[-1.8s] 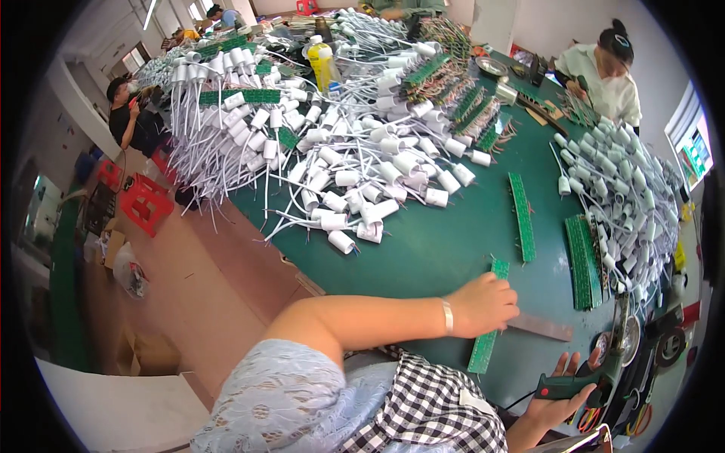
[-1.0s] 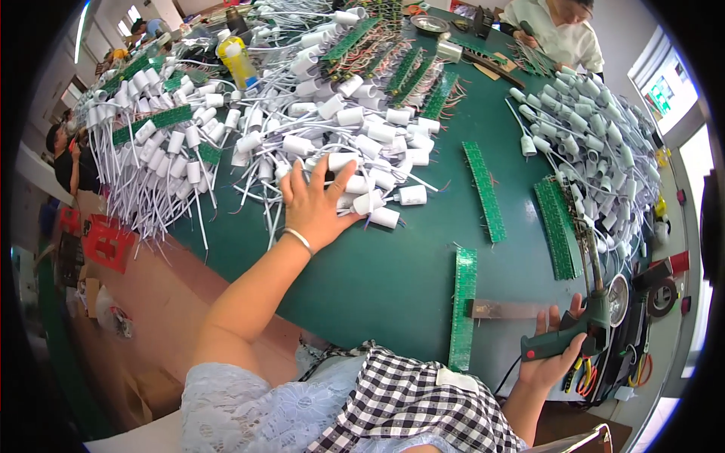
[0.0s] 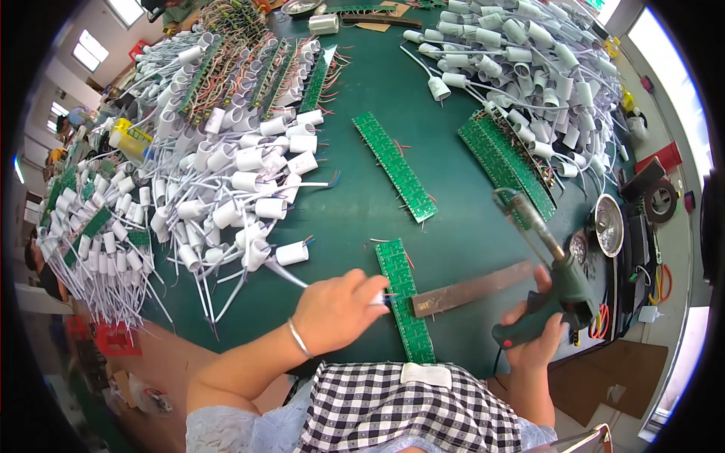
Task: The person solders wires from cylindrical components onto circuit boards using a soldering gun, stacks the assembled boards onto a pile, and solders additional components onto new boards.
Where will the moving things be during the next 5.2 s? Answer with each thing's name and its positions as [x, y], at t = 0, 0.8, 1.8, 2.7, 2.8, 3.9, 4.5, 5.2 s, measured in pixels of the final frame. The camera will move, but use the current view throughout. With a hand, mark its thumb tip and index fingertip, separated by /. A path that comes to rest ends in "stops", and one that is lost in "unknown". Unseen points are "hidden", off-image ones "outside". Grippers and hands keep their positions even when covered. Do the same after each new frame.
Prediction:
green soldering gun: [563, 294] [488, 314] [479, 311] [484, 305] [488, 304] [484, 308] [480, 305] [477, 304]
white cylindrical component with cable: [375, 297] [358, 262] [364, 263] [364, 261] [365, 261] [359, 256] stops
left hand: [379, 310]/[379, 286] [367, 256]/[363, 250] [368, 258]/[367, 255] [369, 257]/[366, 253] stops
right hand: [563, 313]/[553, 271] [472, 339]/[465, 321] [463, 342]/[462, 318] [471, 335]/[470, 302] [475, 333]/[474, 300] [467, 337]/[466, 306] stops

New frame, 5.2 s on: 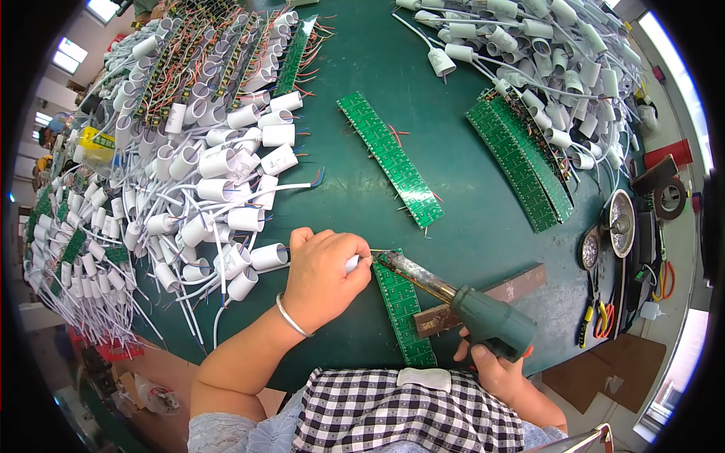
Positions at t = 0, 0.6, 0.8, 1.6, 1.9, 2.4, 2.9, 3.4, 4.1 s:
green soldering gun: [485, 317] [508, 307] [520, 307] [533, 312] [527, 318] [507, 331] [485, 335] [481, 333] [492, 337]
white cylindrical component with cable: hidden hidden hidden [235, 256] [268, 281] [354, 289] [358, 282] stops
left hand: [365, 261]/[361, 261] [364, 261]/[360, 261] [365, 258]/[362, 257] [252, 264]/[234, 237] [288, 302]/[291, 288] [359, 285]/[359, 282] [362, 281]/[360, 280] stops
right hand: [470, 351]/[467, 320] [489, 343]/[487, 304] [500, 342]/[497, 304] [520, 345]/[512, 313] [511, 346]/[509, 310] [492, 362]/[491, 322] [463, 366]/[462, 345] [458, 366]/[464, 338] [469, 361]/[468, 346]

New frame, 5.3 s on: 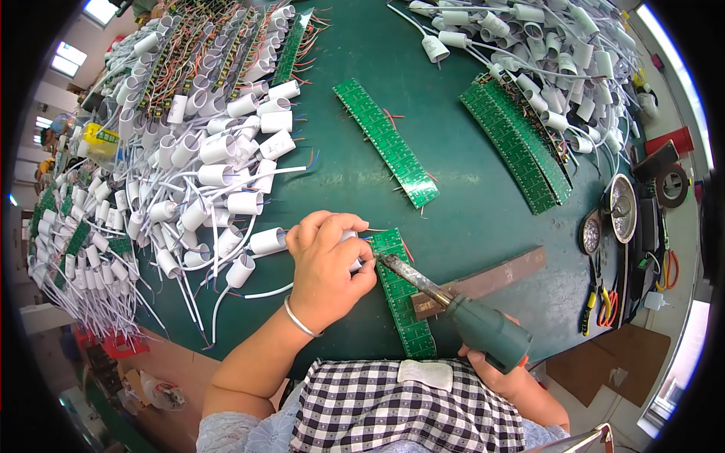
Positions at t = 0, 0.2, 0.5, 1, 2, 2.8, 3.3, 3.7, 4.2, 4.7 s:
green soldering gun: [480, 327] [490, 330] [497, 321] [521, 316] [502, 324] [494, 328] [484, 331] [482, 333] [488, 329] [481, 327]
white cylindrical component with cable: [356, 265] [357, 265] [356, 265] [345, 262] [345, 262] [356, 240] stops
white cylindrical component with cable: [268, 241] [268, 241] [268, 241] [291, 257] [338, 290] [365, 281] stops
left hand: [362, 265]/[361, 260] [363, 265]/[362, 260] [362, 263]/[360, 260] [322, 256]/[309, 224] [339, 284]/[340, 282] [367, 274]/[367, 274] stops
right hand: [458, 357]/[461, 332] [461, 356]/[465, 334] [470, 353]/[472, 323] [499, 349]/[494, 311] [484, 358]/[485, 315] [478, 360]/[476, 323] [461, 361]/[465, 339] [462, 362]/[466, 339] [463, 361]/[466, 340] [460, 358]/[465, 333]

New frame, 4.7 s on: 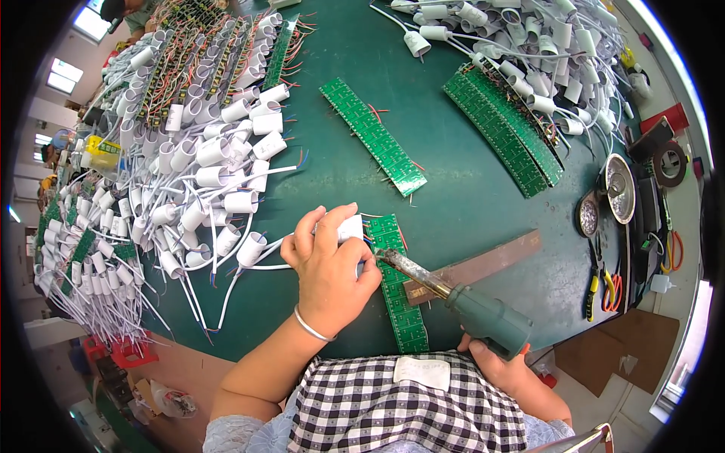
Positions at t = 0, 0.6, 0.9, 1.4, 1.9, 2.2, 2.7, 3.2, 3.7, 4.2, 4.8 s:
green soldering gun: [480, 316] [496, 315] [495, 313] [513, 309] [506, 320] [505, 329] [504, 324] [520, 318] [528, 319] [493, 329] [486, 326]
white cylindrical component with cable: [350, 229] [350, 229] [347, 230] [341, 232] [341, 232] [341, 232] [341, 232] [341, 232] [389, 206] [378, 202] [378, 202]
white cylindrical component with cable: [360, 270] [360, 268] [355, 267] [345, 264] [345, 264] [345, 264] [343, 246] [342, 251] [367, 225] stops
white cylindrical component with cable: [250, 249] [250, 249] [250, 249] [288, 275] [337, 304] [366, 297] [339, 306] [342, 304] [358, 279] [361, 275] [363, 275]
right hand: [461, 348]/[464, 323] [478, 347]/[477, 308] [478, 346]/[476, 309] [492, 342]/[491, 302] [489, 352]/[490, 314] [483, 360]/[487, 322] [484, 355]/[487, 316] [500, 348]/[500, 313] [509, 352]/[508, 313] [473, 355]/[473, 333] [467, 356]/[468, 333]

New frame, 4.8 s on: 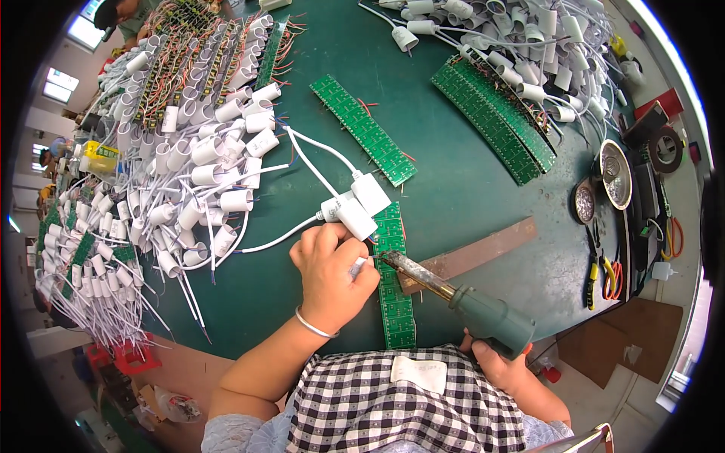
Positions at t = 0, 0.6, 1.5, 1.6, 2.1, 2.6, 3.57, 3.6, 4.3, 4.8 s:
green soldering gun: [485, 317] [509, 315] [491, 328] [492, 327] [488, 323] [483, 321] [512, 256] [514, 256] [511, 256] [512, 236]
flat rusty metal bar: [469, 256] [469, 256] [469, 256] [469, 256] [469, 256] [469, 256] [468, 258] [469, 258] [469, 251] [456, 222]
right hand: [467, 348]/[467, 325] [486, 348]/[484, 307] [470, 354]/[470, 332] [468, 356]/[469, 333] [470, 349]/[471, 329] [465, 356]/[467, 331] [505, 288]/[497, 242] [502, 289]/[496, 241] [491, 294]/[495, 237] [487, 281]/[495, 215]

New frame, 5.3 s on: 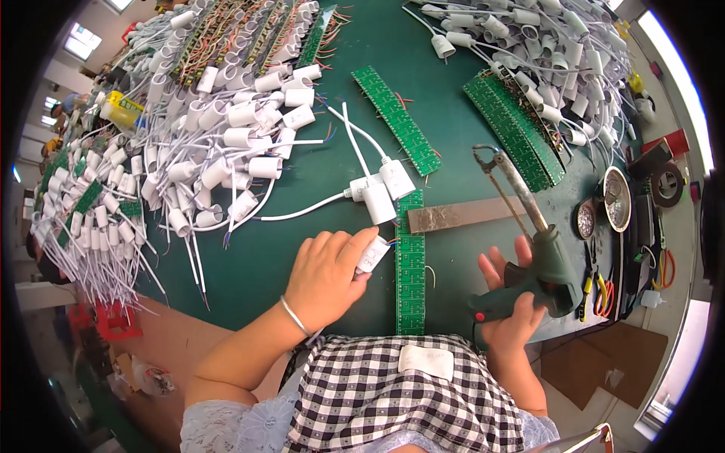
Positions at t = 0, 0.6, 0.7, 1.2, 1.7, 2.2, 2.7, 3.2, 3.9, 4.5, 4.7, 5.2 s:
green soldering gun: [551, 266] [551, 277] [547, 279] [533, 284] [540, 302] [514, 336] [499, 342] [488, 342] [500, 343] [492, 338] [491, 338] [486, 337]
white cylindrical component with cable: [372, 254] [372, 238] [372, 238] [372, 238] [372, 238] [377, 233] [379, 242] stops
white cylindrical component with cable: [265, 168] [268, 171] [269, 171] [369, 323] [376, 286] [372, 261] [382, 272] stops
left hand: [361, 271]/[371, 229] [278, 185]/[282, 171] [270, 177]/[268, 162] [363, 315]/[367, 300] [383, 297]/[385, 276] [387, 270]/[388, 267] stops
right hand: [527, 296]/[536, 241] [533, 306]/[540, 257] [530, 308]/[538, 259] [519, 309]/[518, 267] [526, 332]/[523, 283] [499, 361]/[491, 325] [475, 359]/[476, 341] [471, 356]/[476, 333] [472, 356]/[476, 337] [466, 356]/[471, 336] stops

